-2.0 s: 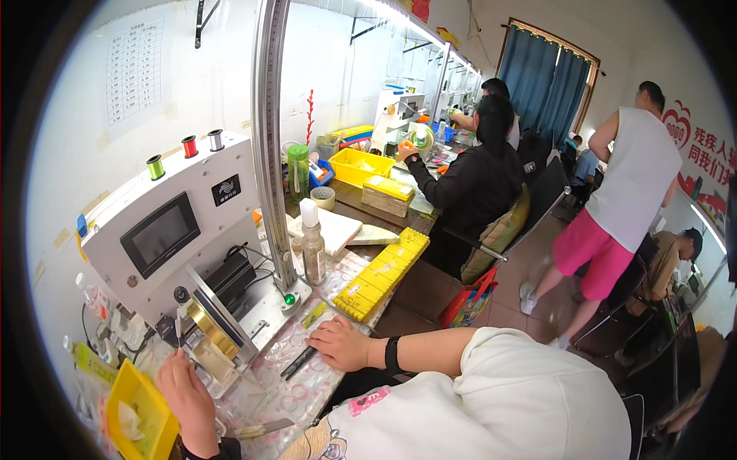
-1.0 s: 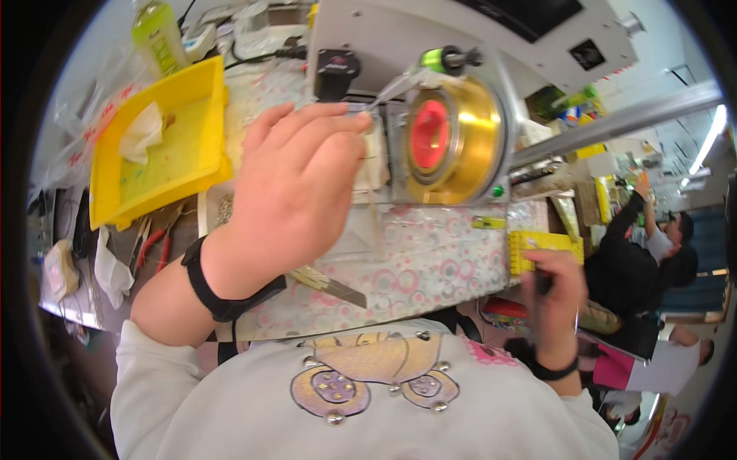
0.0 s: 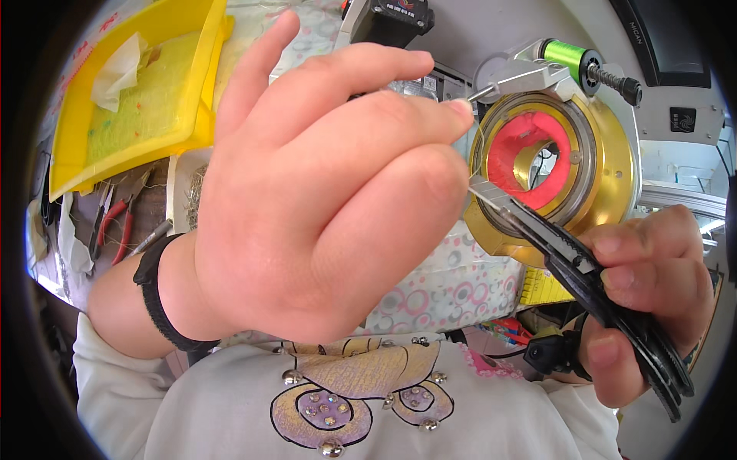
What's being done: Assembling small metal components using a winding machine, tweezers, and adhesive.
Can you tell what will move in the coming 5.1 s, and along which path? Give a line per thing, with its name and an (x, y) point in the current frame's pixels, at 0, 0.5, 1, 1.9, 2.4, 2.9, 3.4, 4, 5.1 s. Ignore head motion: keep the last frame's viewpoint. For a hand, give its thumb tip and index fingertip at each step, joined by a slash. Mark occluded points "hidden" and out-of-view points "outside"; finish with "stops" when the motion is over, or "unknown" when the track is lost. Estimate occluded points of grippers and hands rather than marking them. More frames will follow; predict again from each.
black thread snips: (582, 282) (580, 286) (558, 276) (562, 283) (578, 284) (599, 266) (486, 313) (477, 267) (477, 267)
thin fishing line with tied hook: (476, 155) (482, 161) (472, 162) (481, 155) (486, 151) (479, 152) (474, 167) hidden (609, 325)
right hand: (579, 347)/(607, 267) (581, 356)/(615, 267) (534, 343)/(569, 241) (562, 334)/(574, 265) (609, 348)/(614, 311) (632, 319)/(607, 265) (487, 328)/(481, 315) (536, 159)/(520, 130) (602, 305)/(624, 319)

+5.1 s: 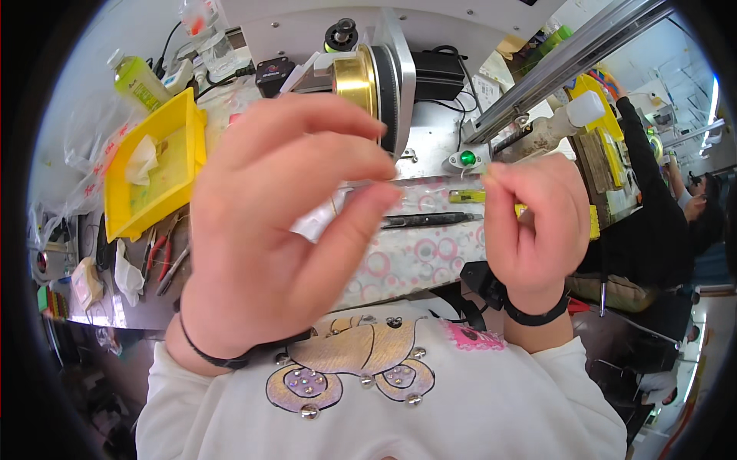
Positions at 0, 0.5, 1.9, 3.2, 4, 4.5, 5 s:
thin fishing line with tied hook: (443, 177) (472, 222) (469, 264) (282, 154) (302, 151) (345, 161) (351, 156)
left hand: (354, 191)/(366, 172) (422, 239)/(427, 230) (416, 268)/(432, 266) (271, 157)/(263, 153) (291, 157)/(288, 152) (311, 185)/(310, 176) (319, 180)/(318, 175)
right hand: (483, 180)/(493, 172) (483, 225)/(488, 220) (480, 260)/(488, 267) (511, 112)/(532, 110) (495, 123)/(521, 105) (524, 146)/(548, 120) (504, 117)/(521, 108)

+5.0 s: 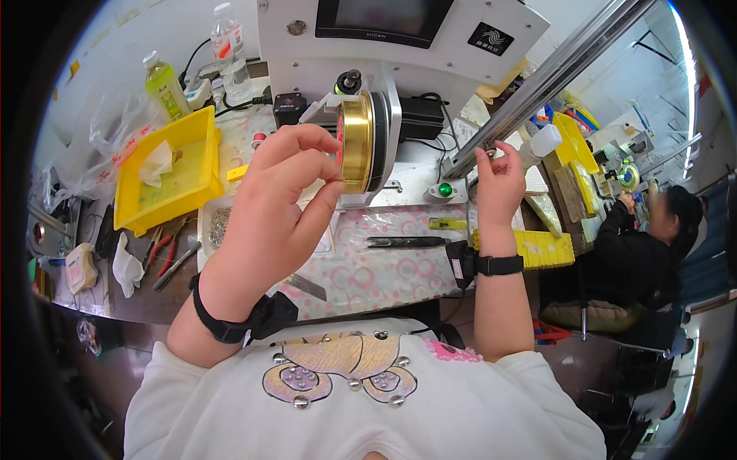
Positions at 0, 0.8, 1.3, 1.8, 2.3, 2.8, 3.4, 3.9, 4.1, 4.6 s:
thin fishing line with tied hook: (348, 181) (358, 212) (567, 132) hidden hidden hidden hidden (617, 29) (582, 62) (556, 85)
left hand: (325, 190)/(326, 185) (331, 209)/(334, 202) (249, 200)/(246, 191) (234, 190)/(229, 187) (235, 197)/(230, 180) (237, 199)/(233, 183) (237, 200)/(232, 184) (239, 204)/(236, 188) stops
right hand: (478, 154)/(493, 146) (377, 233)/(380, 207) (616, 146)/(616, 138) unknown

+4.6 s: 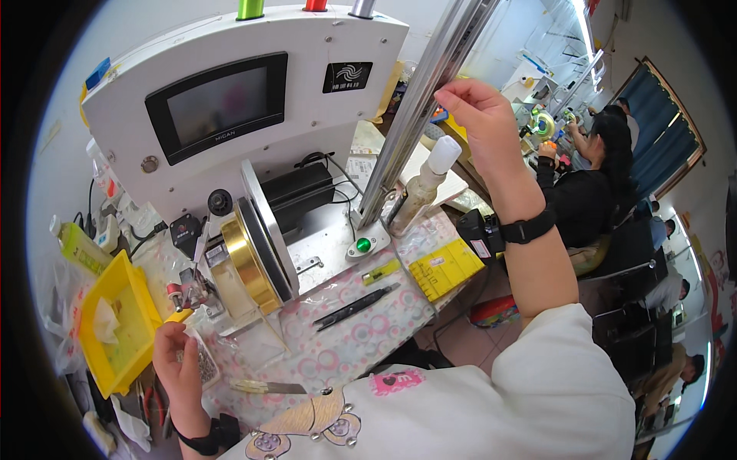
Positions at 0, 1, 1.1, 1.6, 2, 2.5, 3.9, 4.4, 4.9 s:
thin fishing line with tied hook: (435, 95) (433, 103) (433, 103) (430, 108) (427, 108) hidden hidden hidden hidden
left hand: (191, 342)/(182, 328) (189, 343)/(180, 332) (189, 344)/(180, 332) (194, 344)/(183, 330) (195, 347)/(185, 333) (190, 345)/(180, 336) (201, 356)/(193, 352) (205, 342)/(197, 335) (191, 378)/(177, 359)
right hand: (439, 97)/(437, 95) (435, 103)/(436, 95) (435, 103)/(436, 94) (434, 107)/(434, 104) (432, 108)/(430, 109) (484, 90)/(480, 88) unknown

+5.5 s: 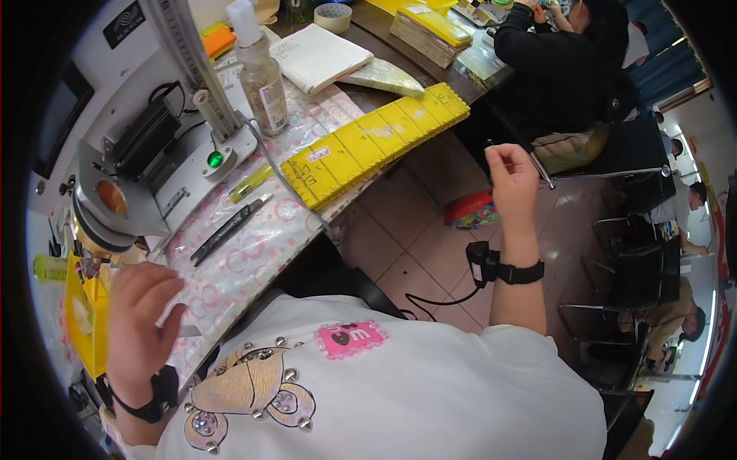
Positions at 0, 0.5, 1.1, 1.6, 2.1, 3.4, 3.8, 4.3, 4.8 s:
thin fishing line with tied hook: (489, 143) (434, 142) (395, 151) (396, 157) (392, 153) (409, 126) outside hidden hidden
left hand: (168, 308)/(167, 286) (159, 267)/(163, 231) (281, 246)/(308, 184) (281, 246)/(309, 184) (282, 246)/(309, 184) (288, 234)/(313, 182) (313, 263)/(305, 150) (112, 391)/(124, 387) (128, 331)/(141, 332)
right hand: (490, 150)/(490, 152) (432, 151)/(435, 152) (398, 154)/(405, 157) (399, 162)/(403, 160) (395, 159)/(399, 156) (422, 127)/(423, 128) (255, 158)/(244, 147) unknown

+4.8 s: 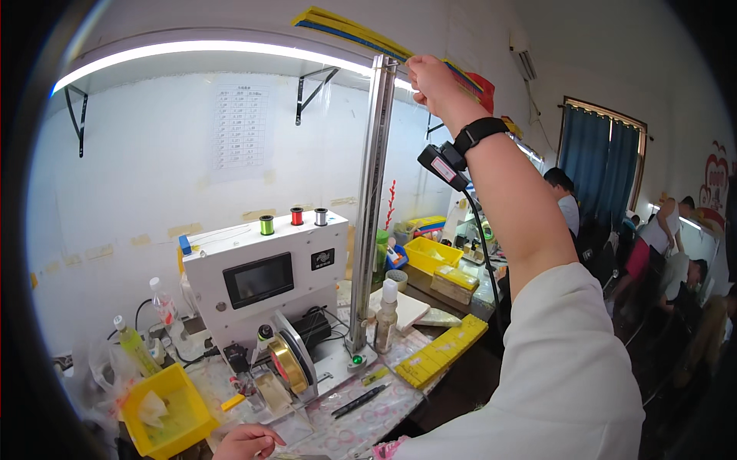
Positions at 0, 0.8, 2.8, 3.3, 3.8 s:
thin fishing line with tied hook: (405, 63) (397, 77) hidden hidden hidden
left hand: (267, 435)/(275, 441) (278, 448)/(287, 454) (209, 413)/(206, 413) (211, 416)/(208, 415) (221, 426)/(218, 423)
right hand: (410, 61)/(407, 64) (402, 77)/(401, 82) (256, 441)/(249, 438) (245, 433)/(243, 429) (234, 425)/(235, 420)

